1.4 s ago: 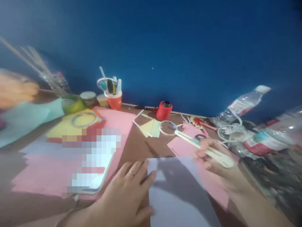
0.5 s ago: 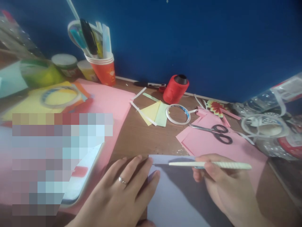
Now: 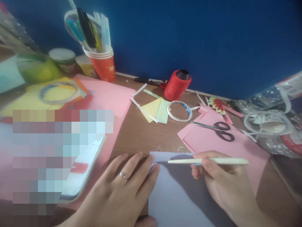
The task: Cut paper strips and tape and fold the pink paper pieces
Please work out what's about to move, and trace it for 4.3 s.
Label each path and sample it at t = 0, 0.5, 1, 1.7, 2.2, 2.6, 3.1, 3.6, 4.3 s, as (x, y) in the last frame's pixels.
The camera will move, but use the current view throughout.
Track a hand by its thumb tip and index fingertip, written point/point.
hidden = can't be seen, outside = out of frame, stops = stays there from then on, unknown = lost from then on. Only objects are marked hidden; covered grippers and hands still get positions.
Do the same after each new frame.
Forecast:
left hand: (160, 211)/(159, 169) (158, 212)/(154, 169) (159, 213)/(155, 169) (159, 210)/(154, 168) (160, 211)/(153, 168) (160, 213)/(154, 171) (158, 214)/(154, 170) (159, 217)/(154, 171) (160, 214)/(154, 171)

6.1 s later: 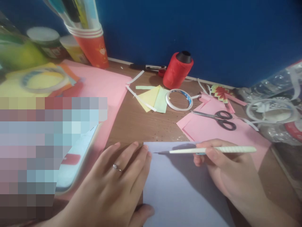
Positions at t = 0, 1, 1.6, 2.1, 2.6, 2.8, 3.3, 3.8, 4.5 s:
white utility knife: (210, 150) (213, 150) (213, 150) (213, 150) (212, 151) (213, 148) (213, 150) (213, 149) (217, 147)
right hand: (204, 149)/(200, 148) (207, 148)/(203, 148) (206, 148)/(204, 148) (208, 147)/(204, 147) (206, 148)/(202, 147) (210, 146)/(206, 147) (206, 147)/(204, 147) (207, 146)/(204, 148) (210, 144)/(208, 147)

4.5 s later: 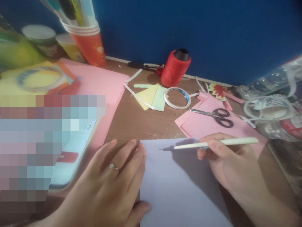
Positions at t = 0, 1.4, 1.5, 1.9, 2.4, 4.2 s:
white utility knife: (213, 144) (222, 140) (222, 140) (224, 140) (220, 138) (221, 138)
lavender paper sheet: (178, 189) (176, 186) (176, 186) (175, 186) (175, 186) (169, 185)
left hand: (149, 200)/(146, 158) (152, 200)/(149, 156) (152, 201)/(148, 156) (149, 199)/(148, 156) (148, 195)/(149, 158) (147, 184)/(150, 151)
right hand: (207, 141)/(205, 143) (212, 137)/(213, 140) (213, 136)/(213, 141) (215, 136)/(215, 141) (214, 133)/(215, 139) (216, 132)/(218, 139)

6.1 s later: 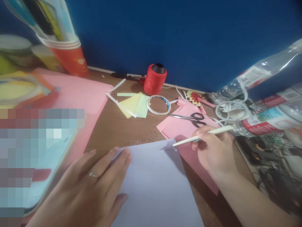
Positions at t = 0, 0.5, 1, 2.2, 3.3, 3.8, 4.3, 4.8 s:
white utility knife: (201, 136) (203, 135) (212, 132) (177, 156) (165, 154) (164, 162) (160, 151) (163, 147)
lavender paper sheet: hidden (149, 191) hidden (125, 184) (123, 188) (125, 186) stops
right hand: (196, 133)/(198, 137) (199, 132)/(201, 135) (212, 128)/(211, 132) (171, 159)/(164, 152) (161, 167)/(155, 153) (162, 169)/(153, 164) (160, 167)/(149, 155) (162, 163)/(151, 151)

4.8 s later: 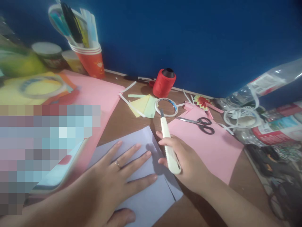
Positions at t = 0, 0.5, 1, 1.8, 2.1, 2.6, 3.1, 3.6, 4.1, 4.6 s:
white utility knife: (169, 146) (168, 146) (166, 145) (166, 144) (168, 143) (166, 154) (176, 163) (190, 152) (178, 165) (212, 149)
lavender paper sheet: (133, 177) (133, 181) (131, 184) (129, 189) (127, 189) (127, 188) (129, 185) (141, 178) (141, 174) (144, 172)
lavender paper strip: (164, 166) (164, 169) (166, 172) (169, 181) (170, 183) (173, 187) (167, 170) (173, 151) (174, 151) (175, 151)
left hand: (129, 201)/(157, 180) (128, 204)/(159, 183) (125, 210)/(159, 191) (124, 222)/(158, 198) (129, 198)/(148, 163) (133, 200)/(146, 159) (130, 189)/(135, 177) (132, 196)/(145, 161) (129, 199)/(150, 173) (128, 193)/(147, 168)
right hand: (167, 162)/(158, 148) (163, 159)/(158, 146) (163, 159)/(157, 144) (164, 158)/(156, 143) (166, 158)/(158, 142) (169, 160)/(158, 146) (178, 176)/(169, 162) (180, 158)/(182, 154) (171, 172)/(169, 168) (199, 142)/(192, 137)

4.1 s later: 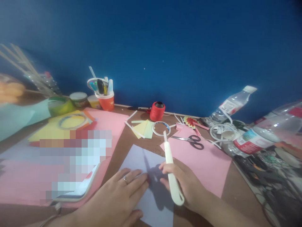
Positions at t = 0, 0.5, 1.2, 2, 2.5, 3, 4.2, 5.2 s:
white utility knife: (172, 173) (194, 158) (169, 183) (170, 191) (182, 186) (189, 157) (183, 165) (183, 165)
lavender paper sheet: (145, 184) (148, 183) (137, 159) (139, 144) (137, 148) stops
lavender paper strip: (169, 163) (169, 163) (147, 181) (144, 181) (153, 178) (155, 176) (150, 176) (151, 175)
left hand: (137, 208)/(152, 184) (136, 202)/(149, 179) (138, 188)/(135, 156) (142, 185)/(144, 155) (146, 216)/(151, 191) (142, 205)/(148, 183) (142, 198)/(148, 184) (140, 197)/(147, 184)
right hand: (168, 179)/(165, 175) (184, 154)/(181, 150) (166, 179)/(161, 174) (164, 184)/(165, 186) (171, 181)/(166, 170) (180, 152)/(177, 162) (170, 162)/(166, 170) (170, 163)/(167, 168)

